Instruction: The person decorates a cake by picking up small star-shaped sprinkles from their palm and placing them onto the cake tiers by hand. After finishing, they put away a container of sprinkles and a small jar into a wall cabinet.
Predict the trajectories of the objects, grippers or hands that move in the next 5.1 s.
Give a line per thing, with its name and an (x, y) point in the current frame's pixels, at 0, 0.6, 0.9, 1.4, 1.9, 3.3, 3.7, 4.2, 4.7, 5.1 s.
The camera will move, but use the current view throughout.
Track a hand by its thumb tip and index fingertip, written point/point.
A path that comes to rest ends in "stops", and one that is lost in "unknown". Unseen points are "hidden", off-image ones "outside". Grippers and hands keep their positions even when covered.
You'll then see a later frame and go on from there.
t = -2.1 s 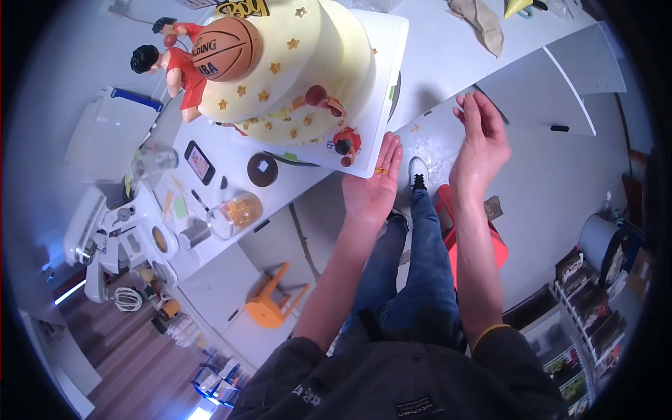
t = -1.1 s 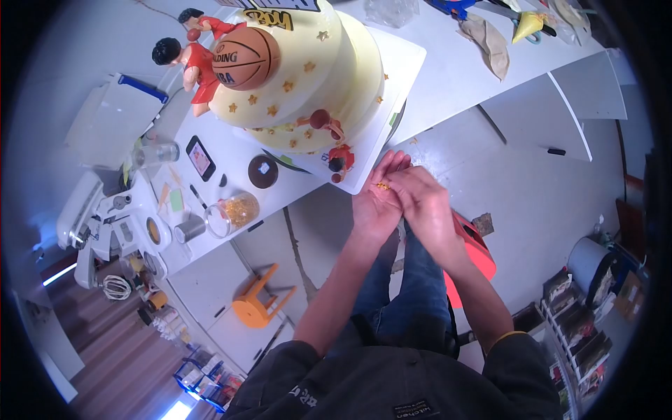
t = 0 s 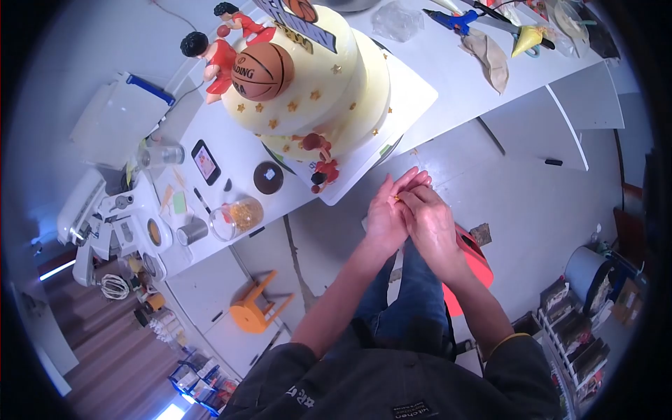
round cake turntable: (332, 118) hidden hidden hidden hidden (340, 105) (335, 105) (337, 105) stops
handful of gold star sprinkles: (396, 198) (392, 195) (391, 196) (393, 188) (395, 179) (432, 175) (410, 183) (392, 198) hidden hidden
left hand: (388, 174)/(415, 169) (383, 170)/(406, 164) (381, 173)/(407, 168) (405, 162)/(432, 158) (383, 158)/(403, 147) (419, 150)/(443, 141) (393, 162)/(414, 147) (377, 177)/(404, 164) (402, 167)/(427, 161) (409, 155)/(424, 152)
right hand: (406, 207)/(404, 199) (486, 119)/(483, 112) (421, 120)/(427, 107) (421, 193)/(418, 183) (499, 93)/(496, 87) (445, 180)/(444, 174) (482, 139)/(476, 136) (432, 167)/(435, 156) (421, 193)/(418, 182) (425, 182)/(421, 172)

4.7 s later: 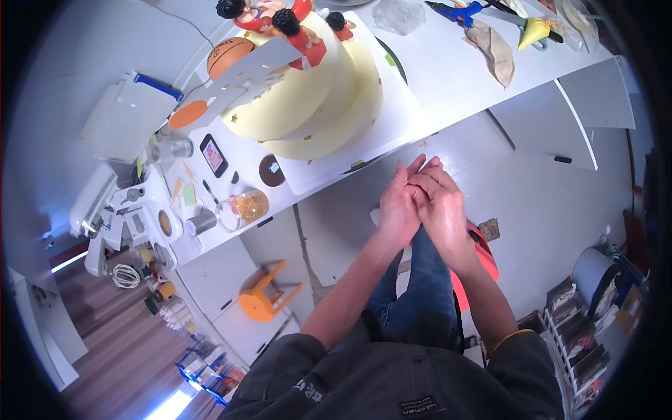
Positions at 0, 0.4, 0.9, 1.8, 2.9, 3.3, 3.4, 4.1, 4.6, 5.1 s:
left hand: (399, 163)/(425, 157) (405, 151)/(423, 147) (435, 165)/(422, 150) (400, 186)/(399, 175) (303, 259)/(311, 249) (292, 268)/(299, 258) (290, 266)/(298, 257) (283, 234)/(298, 218) (365, 204)/(374, 181) (377, 184)/(373, 160)
right hand: (417, 189)/(414, 178) (422, 178)/(418, 168) (425, 179)/(421, 175) (495, 117)/(495, 112) (231, 219)/(232, 218) (237, 217)/(239, 214) (236, 217)/(238, 215) (304, 253)/(295, 246) (388, 169)/(384, 158) (359, 70)/(356, 65)

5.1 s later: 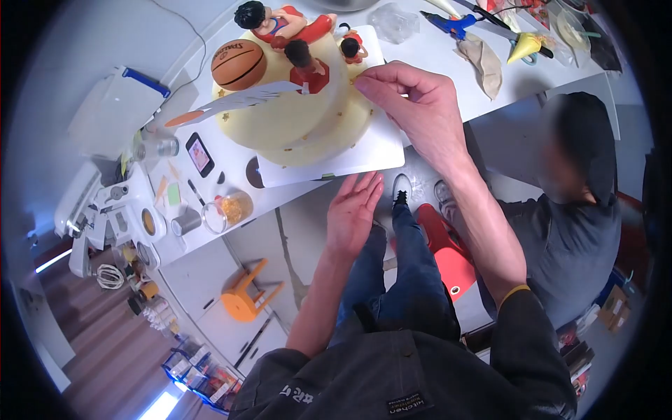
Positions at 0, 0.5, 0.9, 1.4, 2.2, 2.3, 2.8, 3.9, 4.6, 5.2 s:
gold star sprinkle: hidden hidden hidden hidden hidden hidden (343, 156) (322, 148) hidden hidden
right hand: (362, 87)/(358, 80) (358, 79)/(354, 72) (354, 81)/(352, 74) (353, 81)/(354, 75) (382, 203)/(382, 197) (381, 201)/(380, 195) (351, 164)/(351, 155) (334, 152)/(332, 144) (271, 229)/(252, 223) (226, 224)/(225, 221)

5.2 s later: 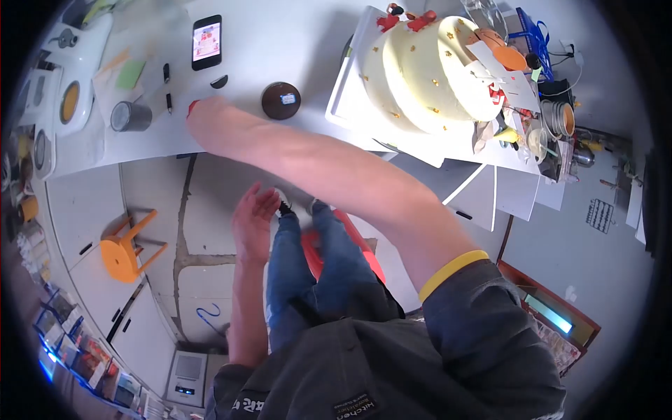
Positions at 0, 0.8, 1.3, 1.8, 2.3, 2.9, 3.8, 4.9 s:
gold star sprinkle: hidden hidden hidden (432, 170) (457, 147) (458, 138) (460, 134) hidden
gold star sprinkle: hidden hidden hidden hidden hidden hidden (414, 182) (473, 124)
left hand: (249, 196)/(259, 184) (254, 176)/(278, 166) (305, 125)/(319, 129) (359, 153)/(357, 175) (413, 163)/(418, 161) (421, 163)/(427, 160) (419, 159)/(424, 160) (391, 170)/(402, 174)
right hand: (213, 139)/(209, 135) (279, 198)/(270, 192) (369, 185)/(364, 173) (433, 176)/(434, 171) (458, 153)/(461, 146) (461, 143)/(467, 135) (449, 165)/(452, 159) (476, 128)/(476, 124)

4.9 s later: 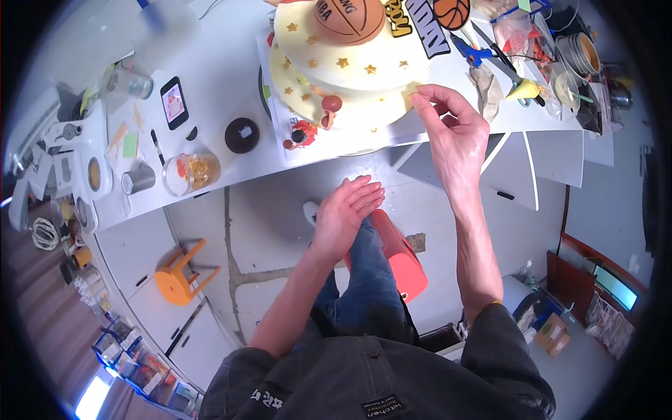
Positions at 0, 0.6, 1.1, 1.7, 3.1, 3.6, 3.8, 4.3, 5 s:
handful of gold star sprinkles: hidden hidden hidden hidden hidden hidden hidden (328, 198) (341, 189)
left hand: (344, 180)/(369, 178) (326, 187)/(352, 184) (313, 195)/(338, 191) (298, 204)/(321, 199) (239, 255)/(251, 246) (241, 225)/(261, 215) (281, 206)/(304, 203) (316, 173)/(339, 168) (326, 168)/(352, 160)
right hand: (416, 99)/(420, 92) (415, 104)/(419, 96) (418, 99)/(422, 91) (414, 96)/(420, 90) (175, 182)/(179, 181) (245, 244)/(240, 238) (288, 242)/(283, 236) (391, 141)/(390, 134) (429, 128)/(428, 123)

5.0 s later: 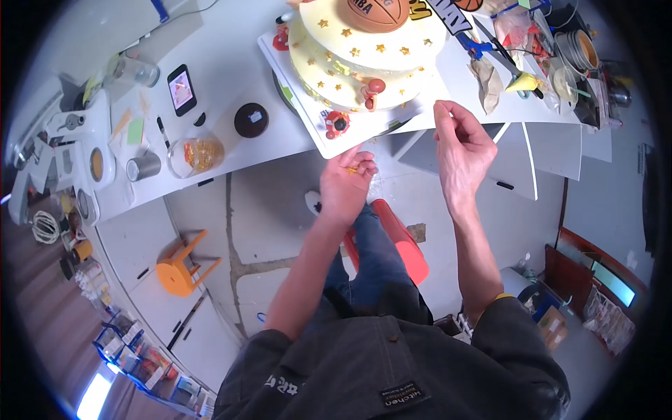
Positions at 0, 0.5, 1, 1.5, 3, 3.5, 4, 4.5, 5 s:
round cake turntable: (344, 73) (358, 77) (357, 77) (344, 79) (366, 81) (366, 78) (359, 74) (363, 77) (351, 72)
handful of gold star sprinkles: (352, 170) (355, 166) (359, 163) (363, 159) (353, 172) (353, 173) (352, 173) (368, 190) hidden
left hand: (338, 149)/(362, 142) (365, 161)/(392, 161) (361, 156)/(384, 158) (366, 145)/(366, 134) (355, 159)/(360, 144) (378, 160)/(391, 156) (344, 152)/(356, 143) (359, 164)/(375, 163) (358, 162)/(375, 159)
right hand: (439, 110)/(437, 106) (378, 186)/(377, 177) (379, 181)/(378, 173) (455, 150)/(455, 146) (417, 173)/(417, 163) (381, 187)/(381, 177) (469, 170)/(468, 167) (377, 196)/(379, 186) (369, 190)/(369, 184)

